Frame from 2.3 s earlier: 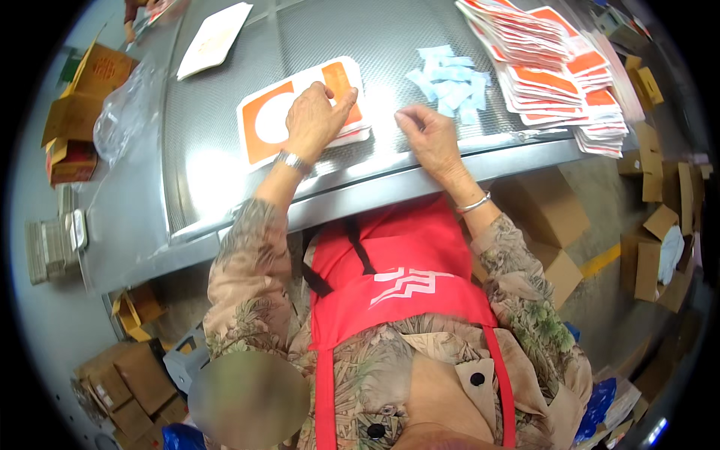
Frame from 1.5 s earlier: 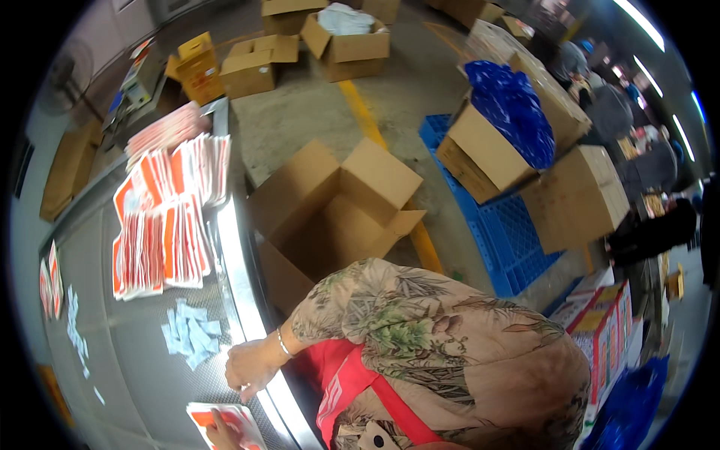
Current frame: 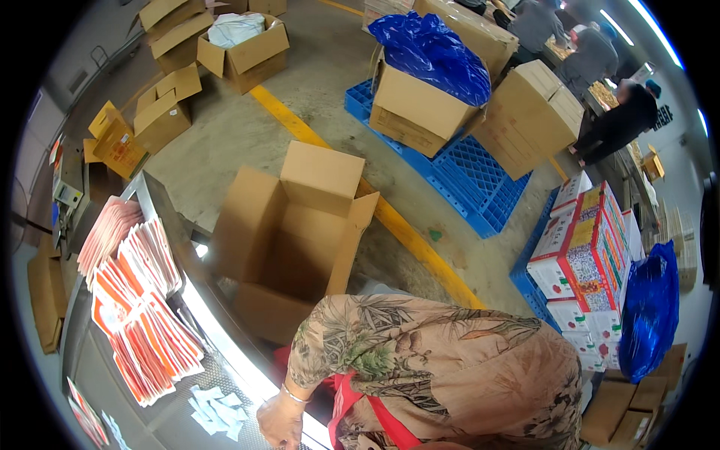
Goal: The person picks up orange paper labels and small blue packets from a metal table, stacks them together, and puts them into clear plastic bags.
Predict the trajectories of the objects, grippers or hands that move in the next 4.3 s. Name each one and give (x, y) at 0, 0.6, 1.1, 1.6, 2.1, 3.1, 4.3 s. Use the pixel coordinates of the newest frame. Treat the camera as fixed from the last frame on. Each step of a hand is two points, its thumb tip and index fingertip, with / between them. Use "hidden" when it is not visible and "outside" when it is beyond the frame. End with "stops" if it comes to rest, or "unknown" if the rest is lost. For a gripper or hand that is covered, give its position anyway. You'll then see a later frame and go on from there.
left hand: (267, 357)/(277, 372) (274, 398)/(285, 407) (279, 412)/(290, 420) (281, 425)/(293, 431) outside outside outside
right hand: outside/(290, 439) outside outside outside outside (211, 420)/(201, 415) outside

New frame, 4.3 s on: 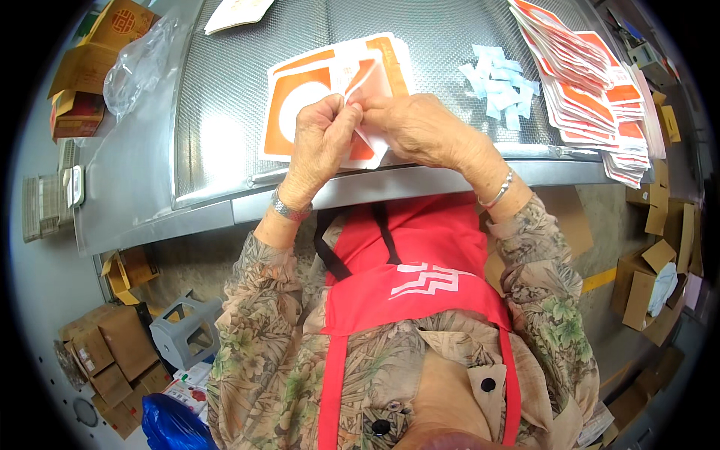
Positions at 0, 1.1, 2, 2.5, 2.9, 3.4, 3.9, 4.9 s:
orange and white pouch: (321, 117) (246, 82) (264, 82) stops
orange and white pouch: (340, 77) (347, 83) (341, 82) (334, 80) (326, 82) (331, 88) (325, 87) (279, 100)
orange and white pouch: hidden hidden hidden hidden hidden (396, 72) (396, 72) (354, 85)
left hand: (356, 106)/(350, 130) (303, 80)/(287, 97) (399, 86)/(374, 95) (379, 88)/(371, 97) (352, 96)/(338, 98) (366, 98)/(360, 111) (364, 96)/(360, 115) (385, 90)/(360, 97)
right hand: (379, 133)/(364, 117) (390, 90)/(407, 75) (388, 97)/(395, 81) (389, 84)/(402, 75) (379, 90)/(384, 92) (465, 80)/(482, 86) (374, 93)/(380, 69) (392, 94)/(409, 86)

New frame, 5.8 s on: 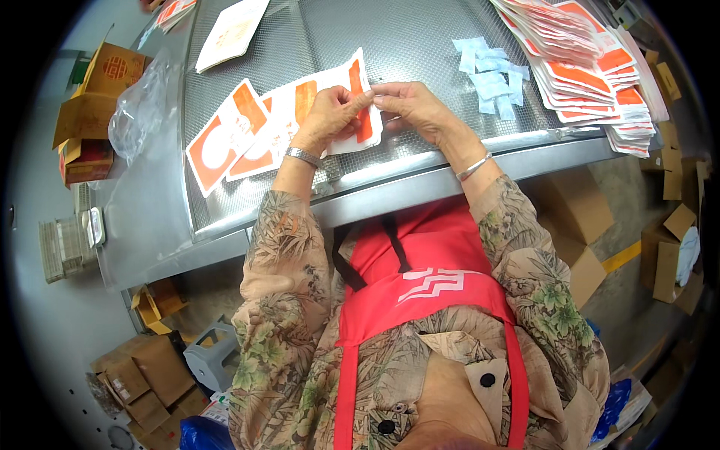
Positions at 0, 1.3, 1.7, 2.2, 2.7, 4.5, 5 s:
orange and white pouch: (326, 112) (335, 114) (333, 114) (325, 115) (322, 117) (291, 120) (291, 120)
orange and white pouch: hidden hidden hidden hidden hidden (353, 112) (335, 118)
small blue packet: hidden hidden (506, 77) (365, 113) hidden hidden hidden
left hand: (371, 93)/(355, 108) (362, 119)/(351, 130) (370, 119)/(366, 134) (377, 111)/(375, 128) (368, 120)/(370, 133) (399, 113)/(366, 115) (362, 115)/(363, 127)
right hand: (375, 100)/(368, 96) (391, 122)/(400, 125) (493, 88)/(501, 83) (371, 109)/(368, 105) (378, 122)/(374, 110) (465, 82)/(461, 73) (359, 108)/(374, 122)

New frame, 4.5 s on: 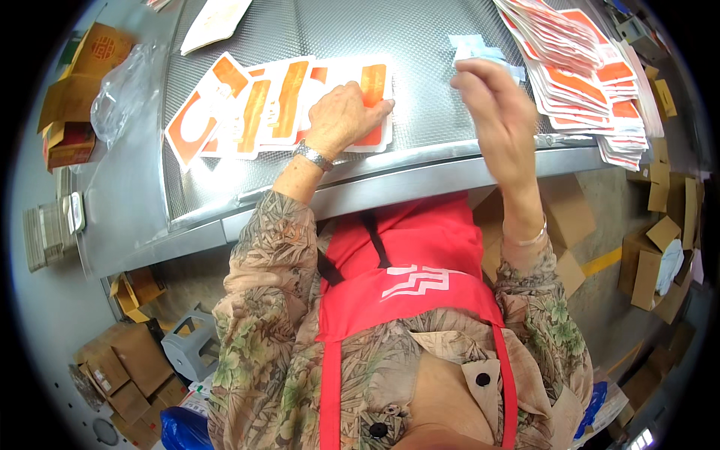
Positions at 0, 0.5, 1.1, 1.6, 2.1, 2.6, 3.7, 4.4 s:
orange and white pouch: (340, 101) (320, 107) (319, 105) (318, 107) (322, 106) (323, 103) (283, 125) (283, 125)
small blue packet: hidden hidden hidden hidden (471, 90) (355, 106) hidden hidden
left hand: (387, 106)/(353, 105) (349, 105)/(348, 118) (349, 108)/(347, 124) (322, 119)/(319, 139) (339, 111)/(336, 133) (335, 102)/(344, 119) (356, 112)/(332, 105) (359, 122)/(353, 127)
right hand: (462, 81)/(458, 71) (346, 98)/(360, 113) (351, 93)/(358, 120) (377, 108)/(385, 114) (467, 105)/(476, 96) (356, 109)/(364, 104) (355, 88)/(363, 82) (346, 106)/(366, 112)

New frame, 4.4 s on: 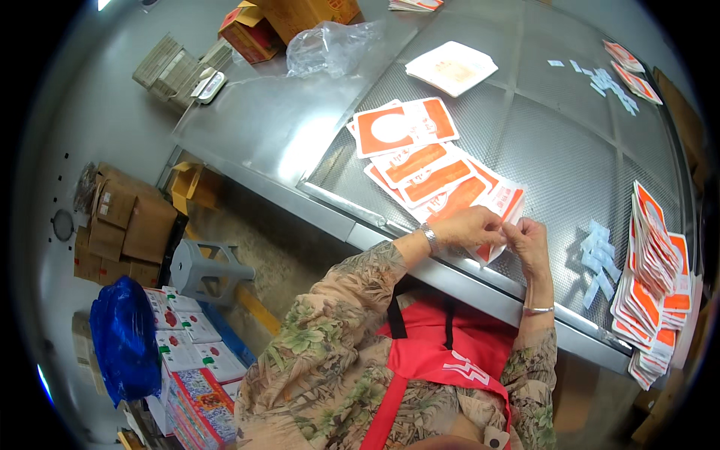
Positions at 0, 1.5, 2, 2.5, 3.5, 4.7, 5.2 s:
stack of orange and white pouches: (472, 202) (472, 202) (472, 202) (473, 213) (438, 193) (424, 182) (422, 176)
orange and white pouch: (481, 214) (488, 218) (475, 223) (476, 213) (423, 184) hidden hidden
left hand: (505, 241)/(494, 239) (505, 228)/(493, 240) (505, 248)/(494, 248) (477, 238)/(479, 220) (398, 174)/(405, 163) (461, 157)/(434, 135) (436, 138)/(433, 135)
right hand: (503, 223)/(510, 237) (516, 235)/(513, 236) (523, 214)/(542, 197) (501, 214)/(498, 210) (457, 194)/(454, 189) (435, 191)/(440, 184) (431, 191)/(436, 184)

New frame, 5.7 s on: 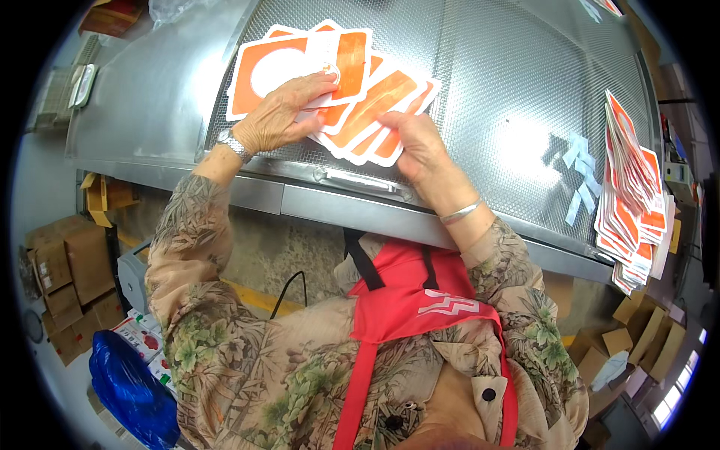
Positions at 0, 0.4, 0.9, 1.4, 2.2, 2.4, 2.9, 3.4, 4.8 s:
stack of orange and white pouches: (343, 101) (327, 86) (293, 44) (298, 69) (372, 20) (423, 55) (442, 54) (469, 47) (538, 122)
orange and white pouch: (302, 71) (289, 82) hidden hidden hidden hidden hidden hidden hidden
left hand: (325, 119)/(335, 81) (334, 107)/(344, 80) (327, 79)/(319, 36) (292, 84)/(280, 67) (322, 79)/(303, 39) (365, 87)/(349, 43) (392, 22)/outside (441, 68)/(407, 25) (484, 111)/(493, 93)
right hand: (379, 113)/(376, 100) (402, 99)/(396, 83) outside (385, 76)/(384, 35) (423, 68)/outside (453, 77)/(479, 8) (470, 43)/(477, 13) (487, 99)/(526, 33) (551, 113)/(563, 76)

